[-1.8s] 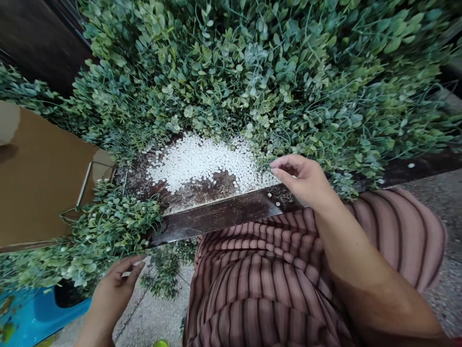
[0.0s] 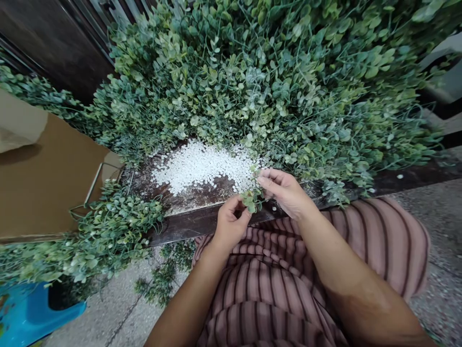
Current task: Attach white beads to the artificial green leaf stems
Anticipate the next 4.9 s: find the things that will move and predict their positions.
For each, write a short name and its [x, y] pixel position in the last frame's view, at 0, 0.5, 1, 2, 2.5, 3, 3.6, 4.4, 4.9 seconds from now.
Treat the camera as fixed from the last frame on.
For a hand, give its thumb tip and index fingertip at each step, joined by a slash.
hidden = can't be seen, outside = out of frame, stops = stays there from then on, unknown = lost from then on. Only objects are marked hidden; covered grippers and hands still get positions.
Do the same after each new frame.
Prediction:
green artificial leaf sprig: [252, 197] [256, 200] [256, 210] [237, 210] [238, 211] [237, 212] [238, 219] [239, 223] [242, 223]
left hand: [254, 206]/[253, 201] [254, 210]/[257, 205] [213, 190]/[216, 185] [234, 195]/[234, 190] [235, 195]/[235, 191] [236, 196]/[235, 194] [235, 198]/[234, 197] [236, 197]/[234, 197] [238, 197]/[237, 196]
right hand: [257, 179]/[258, 179] [257, 183]/[262, 184] [248, 187]/[252, 193] [235, 198]/[236, 202] [238, 198]/[241, 205] [239, 199]/[240, 205] [235, 201]/[240, 206] stops

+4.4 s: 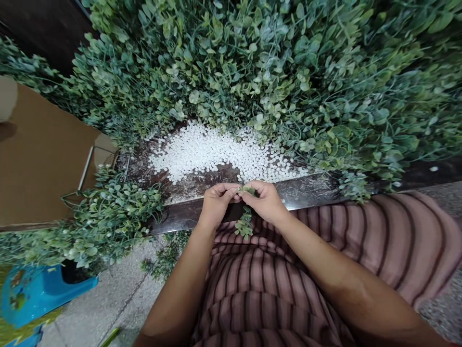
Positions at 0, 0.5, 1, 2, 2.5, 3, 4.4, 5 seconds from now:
green artificial leaf sprig: [245, 217] [247, 217] [242, 196] [251, 189] [253, 189] [252, 190] [251, 194] [250, 195]
left hand: [242, 189]/[239, 188] [243, 189]/[243, 187] [232, 205]/[231, 196] [252, 197]/[244, 183] [235, 183]/[238, 176] [238, 176]/[240, 177] [245, 183]/[242, 180] [246, 182]/[239, 182]
right hand: [241, 194]/[242, 199] [240, 191]/[244, 196] [242, 185]/[245, 188] [247, 187]/[246, 188] [251, 177]/[258, 189] [250, 180]/[250, 187] [245, 183]/[252, 197] [247, 186]/[251, 196]

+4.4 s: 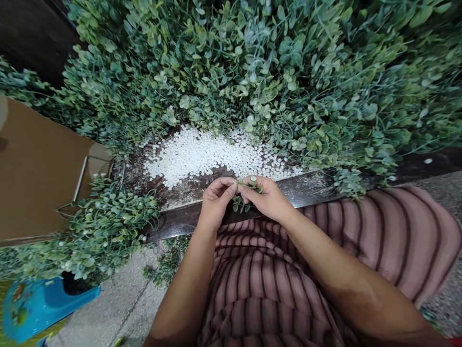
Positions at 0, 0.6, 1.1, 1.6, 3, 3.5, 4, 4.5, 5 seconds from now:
green artificial leaf sprig: [244, 197] [244, 197] [243, 197] [244, 198] [241, 199] [241, 198] [243, 189] [245, 181] [280, 182]
left hand: [238, 186]/[235, 183] [238, 185]/[232, 185] [238, 185]/[233, 185] [239, 186]/[235, 187] [238, 186]/[236, 184] [232, 186]/[232, 179] [232, 190]/[228, 188] [212, 202]/[213, 199] [207, 219]/[213, 204]
right hand: [237, 186]/[246, 199] [240, 188]/[245, 198] [240, 189]/[245, 199] [241, 191]/[244, 195] [237, 188]/[242, 198] [237, 184]/[242, 194] [233, 189]/[237, 184] [237, 183]/[238, 185] [264, 184]/[266, 186]

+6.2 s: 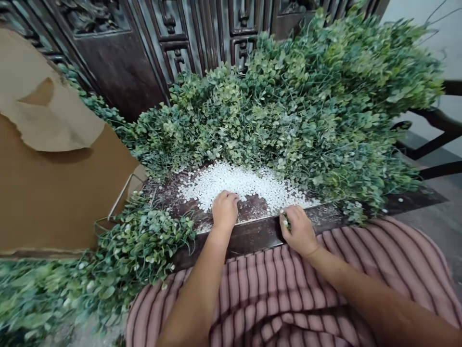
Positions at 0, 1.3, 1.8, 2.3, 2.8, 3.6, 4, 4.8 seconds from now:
green artificial leaf sprig: [285, 221] [288, 220] [288, 220] [292, 230] [297, 210] [300, 214] [302, 217] [304, 215]
left hand: [235, 200]/[238, 200] [256, 202]/[251, 201] [254, 216]/[251, 210] [275, 225]/[269, 220] [288, 210]/[280, 209] [287, 215]/[283, 211] [288, 217]/[284, 214] [295, 215]/[288, 212]
right hand: [281, 217]/[278, 218] [289, 218]/[284, 219] [287, 217]/[283, 219] [286, 227]/[286, 235] [291, 213]/[290, 220] [291, 215]/[296, 222] stops

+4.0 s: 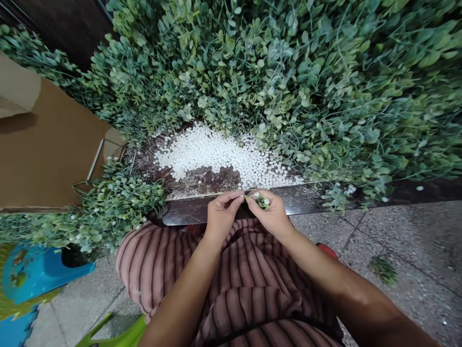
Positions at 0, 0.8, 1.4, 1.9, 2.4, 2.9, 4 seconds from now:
left hand: [244, 199]/[243, 194] [249, 198]/[247, 194] [249, 199]/[246, 195] [248, 199]/[246, 195] [248, 197]/[245, 194] [249, 197]/[245, 190] [125, 199]/[125, 199]
right hand: [247, 199]/[251, 206] [247, 198]/[253, 206] [249, 201]/[256, 209] [248, 201]/[254, 209] [248, 198]/[253, 208] [243, 195]/[247, 201] [233, 176]/[236, 175]

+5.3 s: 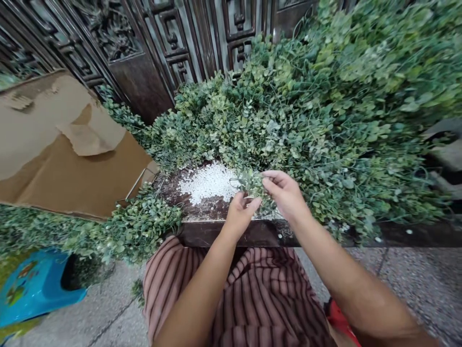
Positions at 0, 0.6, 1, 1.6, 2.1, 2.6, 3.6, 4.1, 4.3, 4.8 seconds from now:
green artificial leaf sprig: [247, 182] [230, 189] [231, 194] stops
green artificial leaf sprig: [261, 196] [261, 204] [259, 201] [252, 207] [253, 205] [251, 219] [257, 230] [260, 236] [258, 234] [254, 233]
green artificial leaf sprig: hidden [269, 183] [266, 186] [261, 190] [257, 193] stops
left hand: [262, 200]/[253, 194] [244, 203]/[233, 195] [252, 224]/[258, 217] [251, 211]/[248, 202] [242, 221]/[241, 218] [250, 229]/[245, 217] [246, 214]/[248, 210] [242, 214]/[245, 212] [243, 215]/[245, 215] [244, 224]/[245, 221]
right hand: [262, 180]/[265, 175] [274, 187]/[278, 180] [265, 193]/[253, 186] [258, 207]/[253, 202] [258, 198]/[257, 195] [256, 220]/[251, 209] unknown

